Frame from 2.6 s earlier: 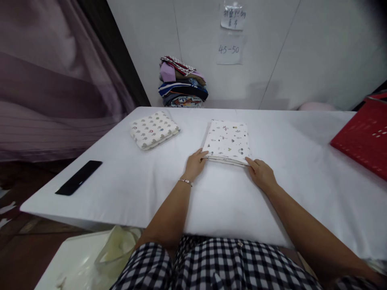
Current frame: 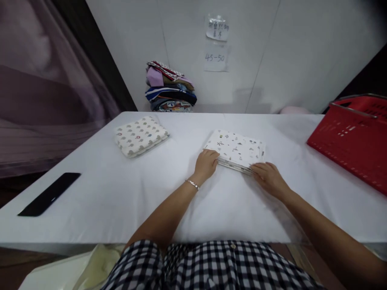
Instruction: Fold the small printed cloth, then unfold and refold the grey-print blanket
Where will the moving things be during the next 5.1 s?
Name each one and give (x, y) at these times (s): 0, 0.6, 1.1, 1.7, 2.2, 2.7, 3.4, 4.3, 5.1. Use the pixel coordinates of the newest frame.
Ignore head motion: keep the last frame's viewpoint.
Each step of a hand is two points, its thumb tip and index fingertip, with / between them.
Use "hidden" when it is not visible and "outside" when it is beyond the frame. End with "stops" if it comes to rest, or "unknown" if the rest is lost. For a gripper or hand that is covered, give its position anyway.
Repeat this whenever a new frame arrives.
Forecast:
left hand: (216, 160)/(221, 156) (218, 158)/(223, 158) (216, 160)/(219, 157) (220, 167)/(222, 163) (218, 167)/(219, 166) (213, 168)/(216, 166) (212, 165)/(209, 166) (235, 180)/(236, 178) (204, 149)/(210, 145)
right hand: (254, 175)/(249, 169) (251, 168)/(247, 168) (250, 174)/(246, 169) (252, 170)/(248, 165) (242, 167)/(239, 166) (222, 169)/(219, 166) (236, 170)/(231, 167) (266, 147)/(265, 141) (234, 175)/(228, 168)

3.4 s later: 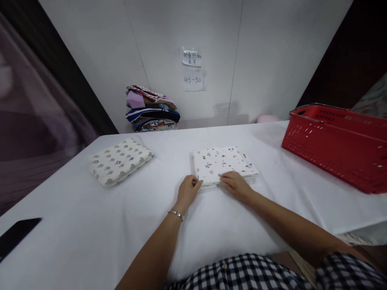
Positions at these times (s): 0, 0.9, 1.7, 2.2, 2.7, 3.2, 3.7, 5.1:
small folded white cloth with colorful print: (223, 165) (224, 164) (225, 162) (217, 164) (216, 161) (215, 164) stops
left hand: (201, 181)/(198, 183) (224, 194)/(225, 191) (191, 166)/(197, 160) (183, 164)/(188, 160) (206, 167)/(206, 160) (226, 174)/(223, 165) unknown
right hand: (225, 183)/(220, 181) (249, 155)/(248, 150) (224, 188)/(217, 182) (215, 194)/(209, 185) (215, 196)/(208, 186) (241, 149)/(240, 149) (238, 152)/(238, 151) (226, 160)/(225, 154)

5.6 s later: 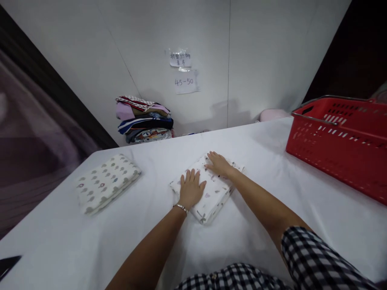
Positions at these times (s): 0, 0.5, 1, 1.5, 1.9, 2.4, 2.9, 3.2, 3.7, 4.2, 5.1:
small folded white cloth with colorful print: (207, 184) (207, 184) (207, 185) (205, 182) (204, 183) (199, 178) (200, 178) (199, 177) (199, 178) (199, 180) (203, 180)
left hand: (204, 182)/(199, 172) (204, 182)/(199, 171) (204, 181)/(199, 171) (200, 179)/(199, 168) (206, 205)/(206, 188) (195, 201)/(196, 189) (209, 194)/(212, 191) (208, 194)/(212, 191) (189, 194)/(192, 190) (180, 195)/(184, 191) (179, 206)/(182, 200)
right hand: (206, 167)/(208, 157) (205, 168)/(206, 160) (204, 166)/(204, 158) (226, 170)/(226, 162) (233, 180)/(233, 173) (239, 189)/(234, 182) (236, 196)/(228, 191) (236, 197)/(228, 191) (235, 197)/(226, 192) (233, 199)/(225, 194) (240, 191)/(233, 186)

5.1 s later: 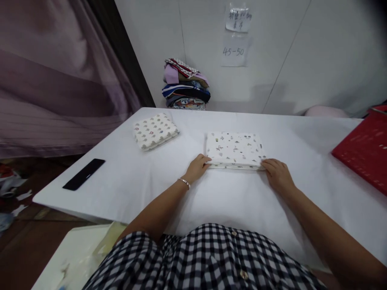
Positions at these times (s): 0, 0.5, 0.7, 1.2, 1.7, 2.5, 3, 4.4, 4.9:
small folded white cloth with colorful print: (235, 151) (236, 150) (235, 149) (235, 149) (236, 149) (236, 150) (235, 150) (227, 148) (228, 148)
left hand: (209, 164)/(211, 161) (215, 163)/(217, 161) (215, 163)/(217, 161) (221, 162)/(222, 160) (222, 163)/(222, 160) (221, 165)/(220, 163) (219, 166)/(219, 164) (228, 172)/(233, 167) (217, 171)/(219, 166)
right hand: (267, 170)/(260, 165) (249, 166)/(244, 162) (250, 165)/(245, 162) (243, 164)/(239, 162) (244, 167)/(239, 162) (243, 166)/(239, 163) (236, 167)/(232, 163) (257, 151)/(254, 149) (251, 172)/(246, 167)

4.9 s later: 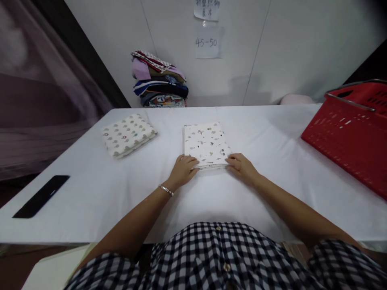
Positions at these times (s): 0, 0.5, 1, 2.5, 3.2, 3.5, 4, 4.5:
left hand: (198, 169)/(200, 164) (201, 167)/(202, 165) (194, 170)/(195, 168) (189, 150)/(185, 157) (188, 136)/(184, 140) (187, 133)/(184, 139) (185, 128)/(184, 134) (183, 127)/(183, 132)
right hand: (230, 166)/(225, 161) (226, 164)/(221, 162) (229, 166)/(223, 163) (194, 178)/(188, 167) stops

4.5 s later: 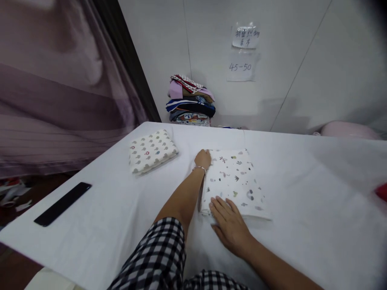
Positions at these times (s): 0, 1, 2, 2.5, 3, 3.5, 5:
small folded white cloth with colorful print: (233, 181) (227, 181) (245, 185) (249, 186) (253, 192) (247, 189) (243, 186)
left hand: (207, 150)/(206, 154) (213, 172)/(211, 165) (202, 178)/(210, 168) (211, 205)/(218, 196) (216, 196)/(215, 194) (212, 169)/(210, 158) (234, 191)/(233, 178)
right hand: (216, 225)/(209, 206) (245, 202)/(242, 190) (244, 225)/(237, 206) (288, 223)/(271, 208) (267, 226)/(258, 210) (273, 200)/(271, 189) (257, 178)/(259, 169)

